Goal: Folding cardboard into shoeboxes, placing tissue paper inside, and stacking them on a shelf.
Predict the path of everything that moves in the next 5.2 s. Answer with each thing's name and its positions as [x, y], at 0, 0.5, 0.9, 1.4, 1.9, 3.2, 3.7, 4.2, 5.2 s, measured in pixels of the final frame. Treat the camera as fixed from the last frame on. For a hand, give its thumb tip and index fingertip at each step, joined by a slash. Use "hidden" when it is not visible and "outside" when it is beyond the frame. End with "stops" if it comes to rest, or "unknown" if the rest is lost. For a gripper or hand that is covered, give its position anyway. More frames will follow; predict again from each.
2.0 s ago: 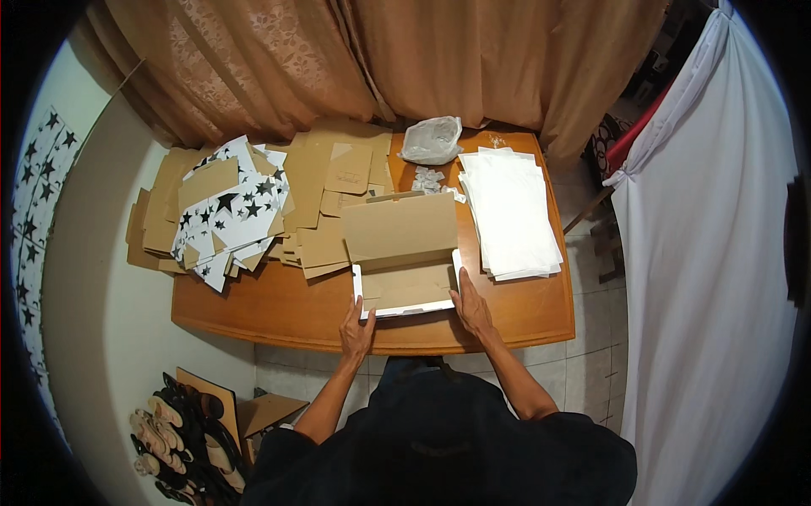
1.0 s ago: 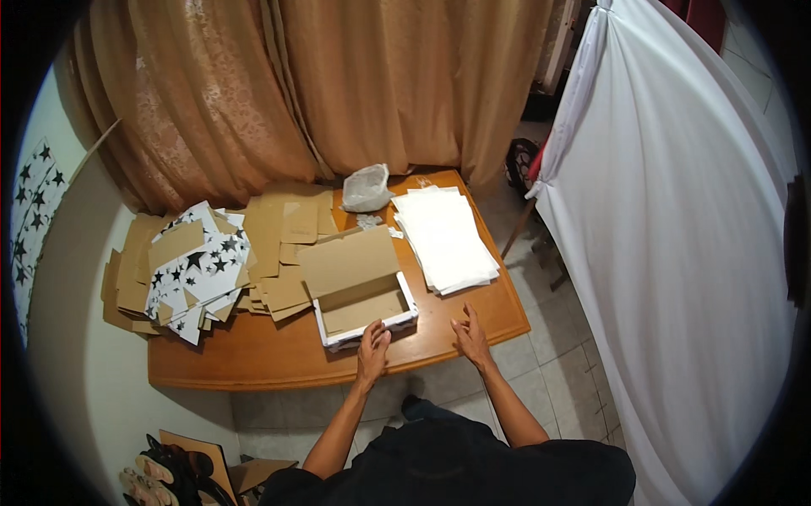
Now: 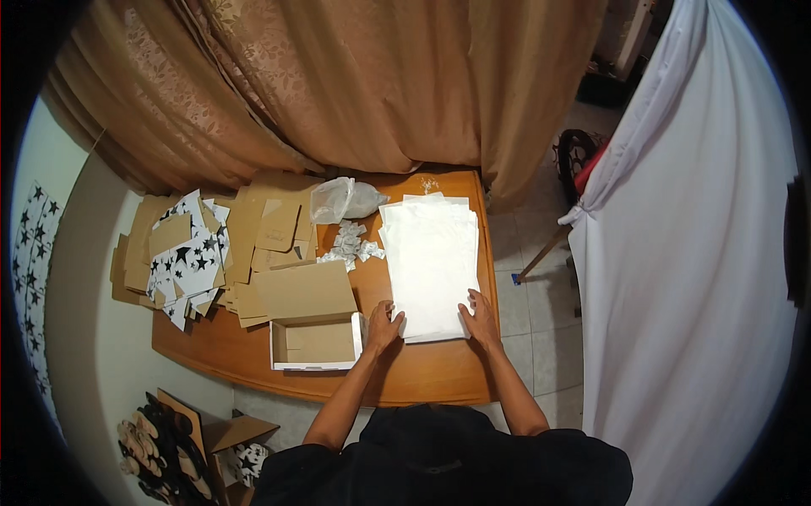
white tissue paper sheet: [432, 273] [432, 273] [428, 270] [420, 278] [418, 305] [295, 350] [295, 345] [294, 343] [306, 346]
left hand: [404, 315]/[392, 305] [406, 299]/[396, 292] [406, 298]/[396, 288] [391, 273]/[381, 259] [355, 286]/[327, 260] [221, 347]/[224, 349] [229, 339]/[229, 336] [262, 367]/[256, 339] [277, 357]/[283, 328]
right hand: [460, 307]/[472, 291] [463, 286]/[473, 268] [468, 275]/[467, 269] [470, 279]/[471, 276] [458, 298]/[457, 294] [313, 355]/[319, 348] [310, 346]/[321, 336] [291, 353]/[288, 337] [311, 342]/[312, 324]

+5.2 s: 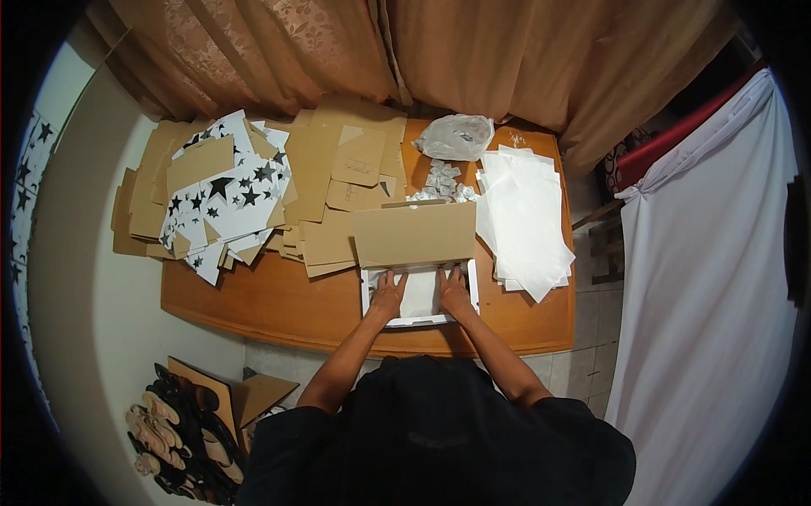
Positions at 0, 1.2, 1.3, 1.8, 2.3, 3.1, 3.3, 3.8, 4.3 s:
star-patterned shoebox: [418, 281] [418, 281] [418, 281] [419, 297] [406, 304] [353, 307] [354, 304] [348, 294] [348, 294]
white tissue paper sheet: [419, 295] [417, 296] [418, 294] [348, 312] stops
left hand: [394, 310]/[404, 275] [386, 308]/[395, 277] [385, 307]/[395, 276] [387, 285]/[386, 277] [354, 318]/[352, 309] [305, 346]/[296, 334] [331, 327]/[320, 312] [425, 265]/[419, 254] [441, 200]/[434, 195]
right hand: [443, 289]/[443, 268] [440, 293]/[440, 270] [441, 294]/[441, 269] [458, 285]/[460, 266] [465, 303]/[468, 286] [403, 318]/[407, 299] [420, 309]/[427, 290] [454, 270]/[462, 252] [455, 207]/[458, 198]

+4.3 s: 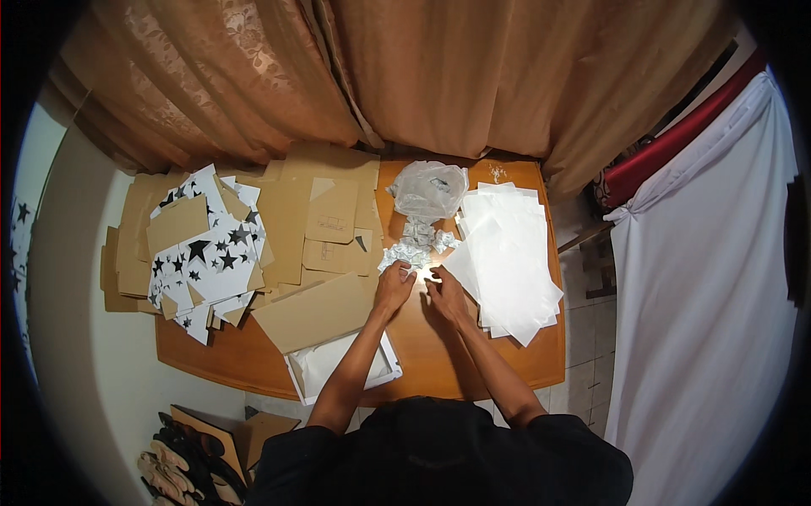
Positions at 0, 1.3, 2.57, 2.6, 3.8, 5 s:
star-patterned shoebox: [332, 352] [332, 352] [332, 352] [332, 352] [332, 382] [343, 366]
left hand: [414, 275]/[408, 269] [421, 264]/[422, 256] [289, 389]/[289, 381] [281, 384]/[281, 377] [275, 426]/[273, 419] [324, 432]/[324, 427]
right hand: [429, 284]/[433, 270] [434, 272]/[429, 260] [311, 388]/[310, 378] [307, 384]/[306, 374] [303, 418]/[296, 407] [349, 428]/[341, 424]

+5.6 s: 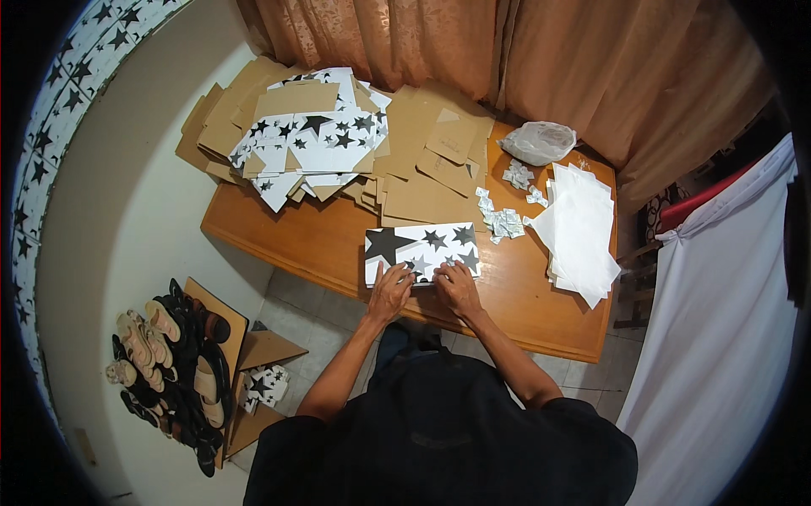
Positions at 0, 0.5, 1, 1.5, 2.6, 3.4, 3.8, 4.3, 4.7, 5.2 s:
star-patterned shoebox: [422, 254] [422, 257] [424, 257] [422, 258] [423, 259] [424, 255] [426, 249] [415, 255] [425, 264] [467, 314]
left hand: [408, 289]/[413, 278] [411, 294]/[412, 285] [415, 292]/[416, 284] [406, 291]/[410, 283] [404, 291]/[413, 282] [416, 286]/[412, 285] [418, 282]/[415, 282] [462, 313]/[452, 298] [485, 317]/[457, 295] [497, 353]/[458, 352]
right hand: [439, 285]/[437, 280] [438, 293]/[435, 281] [436, 299]/[427, 285] [431, 302]/[424, 287] [430, 299]/[428, 289] [433, 295]/[428, 281] [439, 286]/[431, 273] [460, 235]/[470, 222] [480, 248]/[479, 236] [514, 323]/[506, 290]

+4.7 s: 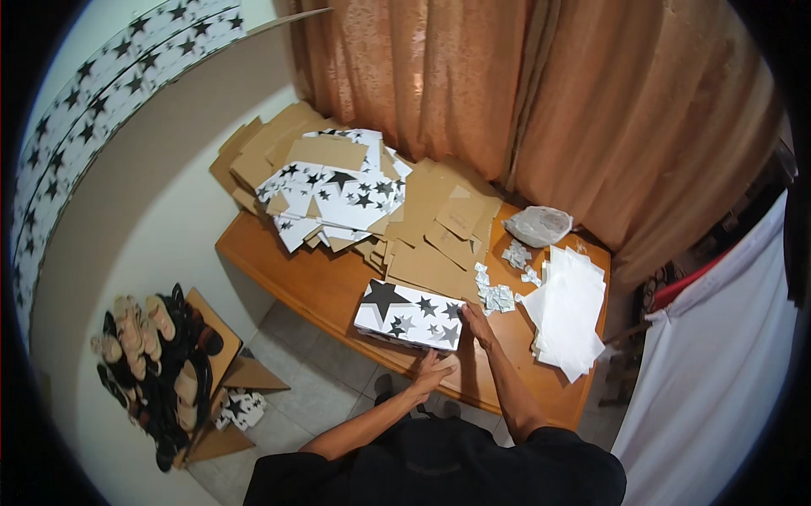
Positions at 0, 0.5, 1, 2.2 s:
star-patterned shoebox: [409, 316] [442, 363] [409, 483] hidden
left hand: [456, 368]/[434, 347] [462, 400]/[425, 392] [435, 497]/outside unknown
right hand: [460, 308]/[461, 298] [480, 375]/[476, 344] [464, 473]/[457, 456] unknown

